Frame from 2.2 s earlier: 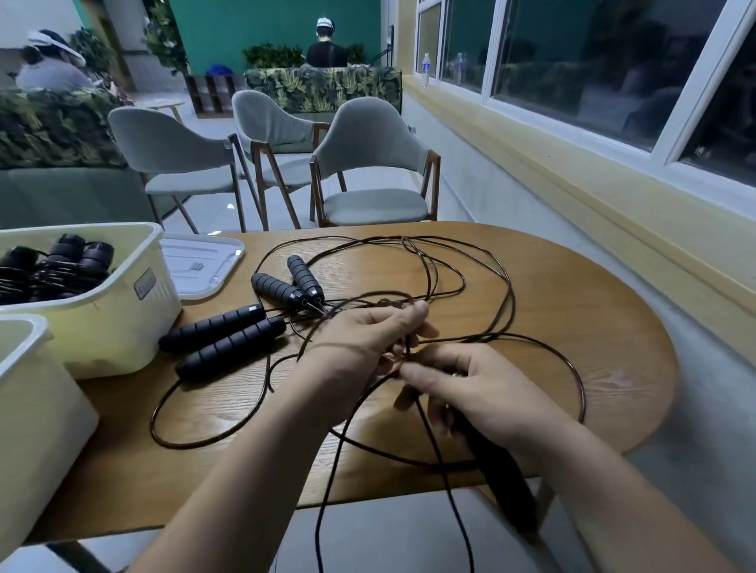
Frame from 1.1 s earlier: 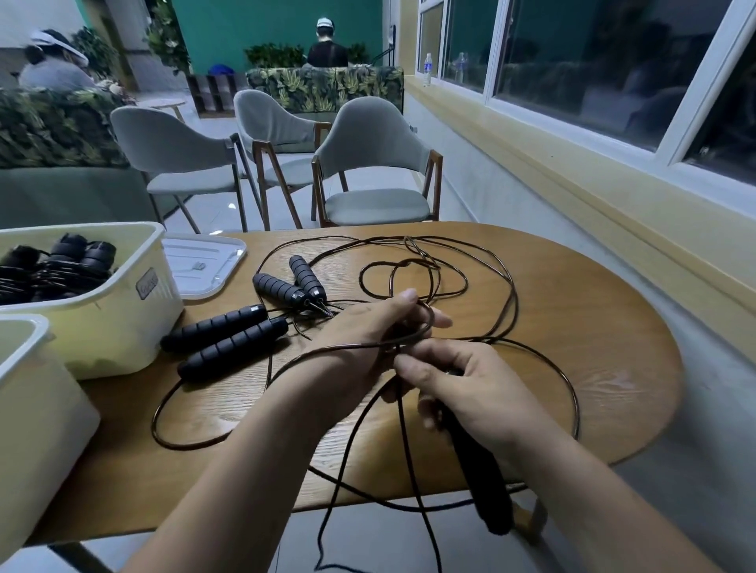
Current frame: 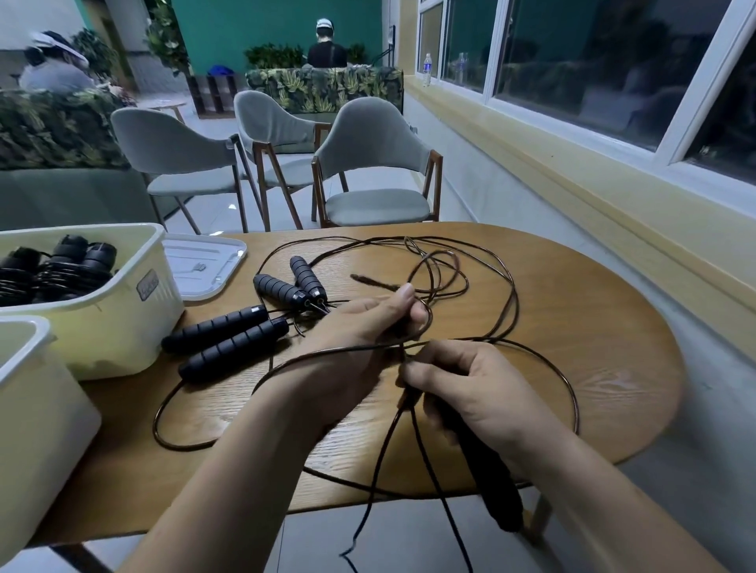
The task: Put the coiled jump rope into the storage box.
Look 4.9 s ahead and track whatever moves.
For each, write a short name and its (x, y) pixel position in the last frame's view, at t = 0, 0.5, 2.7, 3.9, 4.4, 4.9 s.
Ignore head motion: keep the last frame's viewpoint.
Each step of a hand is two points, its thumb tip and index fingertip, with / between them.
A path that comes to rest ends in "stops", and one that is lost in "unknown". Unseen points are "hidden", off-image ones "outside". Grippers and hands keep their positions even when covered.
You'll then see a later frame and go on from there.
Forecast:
black jump rope with foam handles: (425, 402) (405, 436) (397, 415) (419, 457) (430, 458) (438, 528)
left hand: (412, 290)/(422, 321) (383, 269)/(393, 292) (352, 255)/(366, 279) (398, 331)/(406, 354) (434, 366)/(430, 398) (337, 510)/(345, 451)
right hand: (408, 370)/(411, 392) (398, 454)/(411, 457) (388, 435)/(418, 448) (412, 391)/(404, 382) (441, 384)/(438, 392) (492, 497)/(504, 509)

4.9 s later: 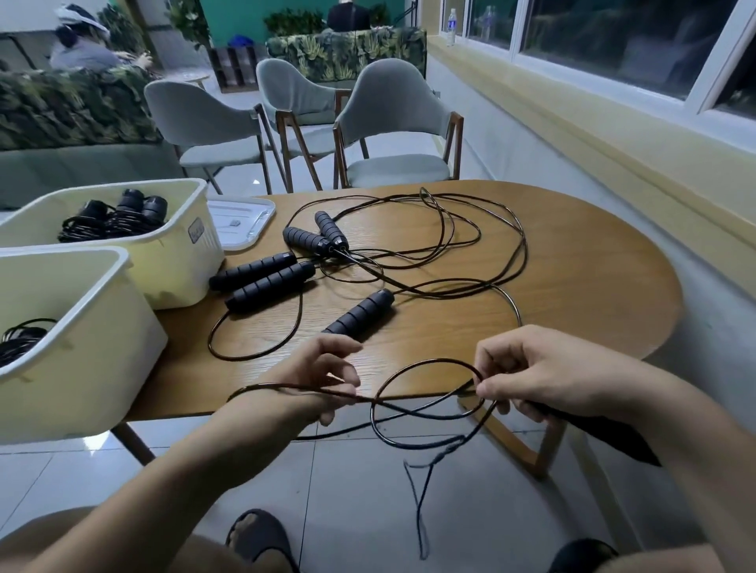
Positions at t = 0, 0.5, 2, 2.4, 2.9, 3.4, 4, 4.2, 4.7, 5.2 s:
black jump rope with foam handles: (437, 408) (443, 407) (443, 402) (439, 397) (394, 340) (386, 322) (369, 316) (370, 327) (389, 386) (437, 327)
left hand: (357, 392)/(363, 352) (235, 370)/(239, 387) (335, 323)/(340, 295) (337, 323)/(341, 297) (352, 258)/(361, 265) (389, 290)/(394, 306) (383, 295)/(388, 288) (384, 294)/(391, 280) (427, 347)/(440, 323) (408, 332)/(410, 305)
right hand: (484, 389)/(492, 395) (497, 387)/(504, 393) (495, 402)/(452, 353) (478, 389)/(461, 352) (476, 351)/(426, 329) (416, 355)/(379, 362) (411, 366)/(373, 373) (426, 342)/(381, 308) (421, 360)/(386, 299) (436, 344)/(477, 322)

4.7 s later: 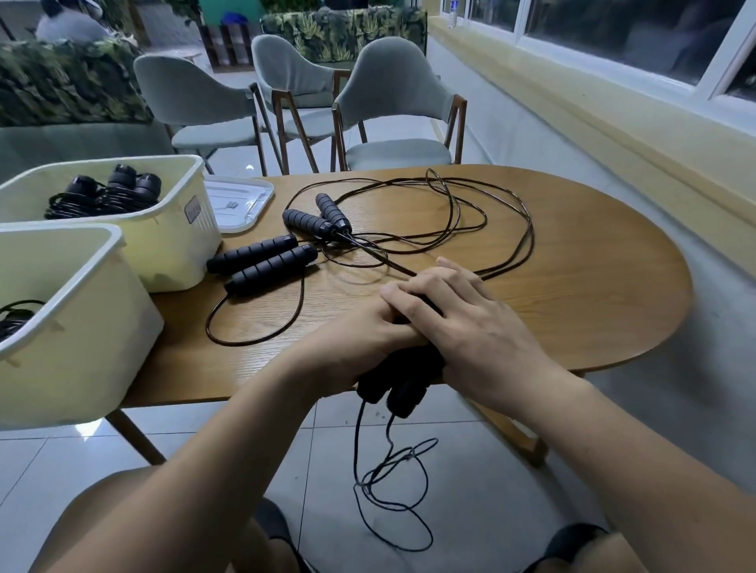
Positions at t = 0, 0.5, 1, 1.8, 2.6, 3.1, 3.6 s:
black jump rope with foam handles: (399, 372) (449, 312) (453, 291) (518, 236) (465, 131) (474, 6) outside
left hand: (439, 332)/(452, 307) (421, 316)/(421, 289) (395, 268)/(401, 271) (393, 319)/(391, 309) (362, 256)/(366, 239) (344, 219)/(349, 212) (384, 401)/(381, 391)
right hand: (431, 346)/(397, 282) (447, 330)/(491, 307) (463, 280)/(448, 309) (528, 206)/(497, 238) (467, 77)/(444, 148) outside/(457, 33) outside

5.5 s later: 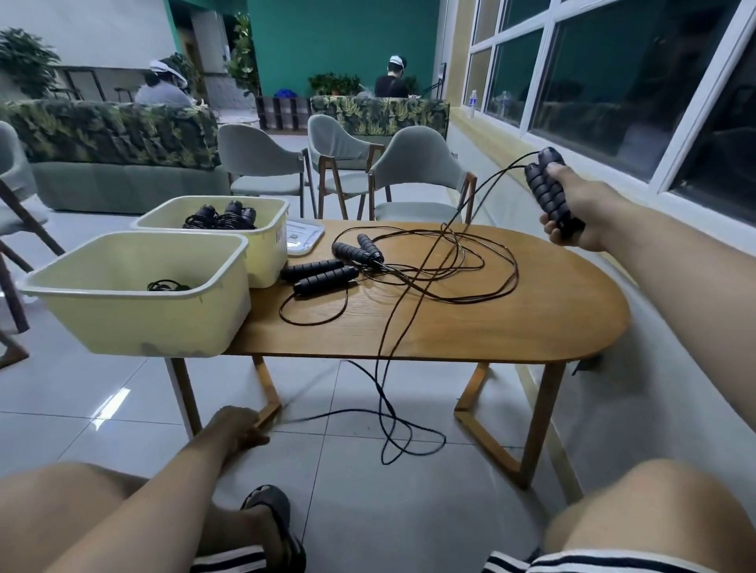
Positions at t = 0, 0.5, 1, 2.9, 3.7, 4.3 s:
black jump rope with foam handles: (552, 195) (500, 212) (468, 233) (449, 265) (452, 305) (477, 263)
left hand: (258, 426)/(257, 425) (328, 372)/(321, 391) (409, 274)/(387, 250) (439, 291)/(438, 301) (439, 278)/(434, 292) (460, 304)/(455, 313)
right hand: (547, 165)/(542, 200) (492, 189)/(498, 224) (460, 209)/(462, 239) (446, 251)/(455, 240) (459, 307)/(447, 299) (476, 258)/(482, 240)

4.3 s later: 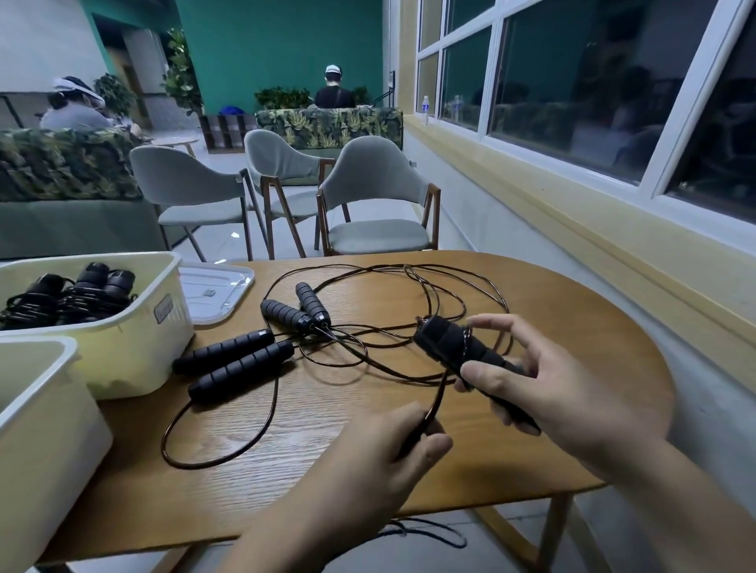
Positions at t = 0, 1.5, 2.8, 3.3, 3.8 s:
black jump rope with foam handles: (467, 358) (455, 385) (456, 347) (451, 350) (498, 317)
left hand: (447, 433)/(439, 446) (416, 389)/(421, 430) (431, 434)/(417, 415) (422, 442)/(422, 441) (423, 482)/(408, 511)
right hand: (467, 363)/(470, 315) (477, 368)/(421, 361) (453, 362)/(448, 342) (450, 369)/(445, 347) (499, 331)/(495, 314)

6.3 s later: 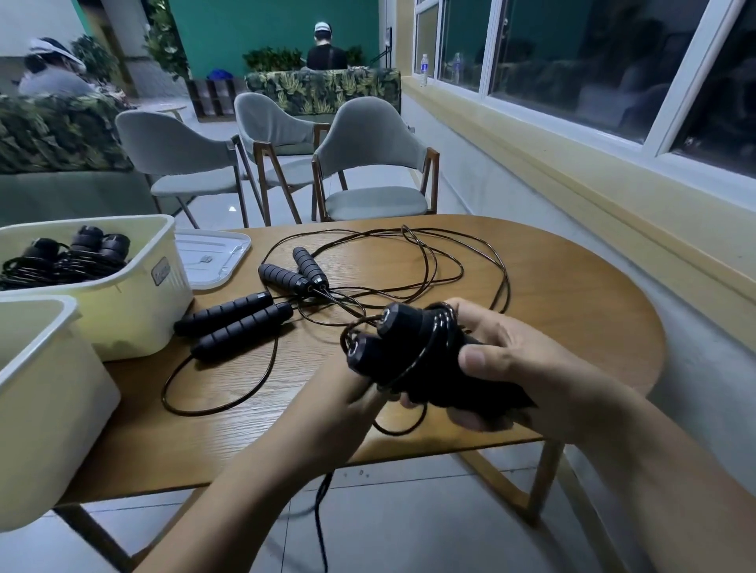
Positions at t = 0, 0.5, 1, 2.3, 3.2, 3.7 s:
black jump rope with foam handles: hidden (458, 312) (443, 302) (409, 334) (469, 277) (433, 366)

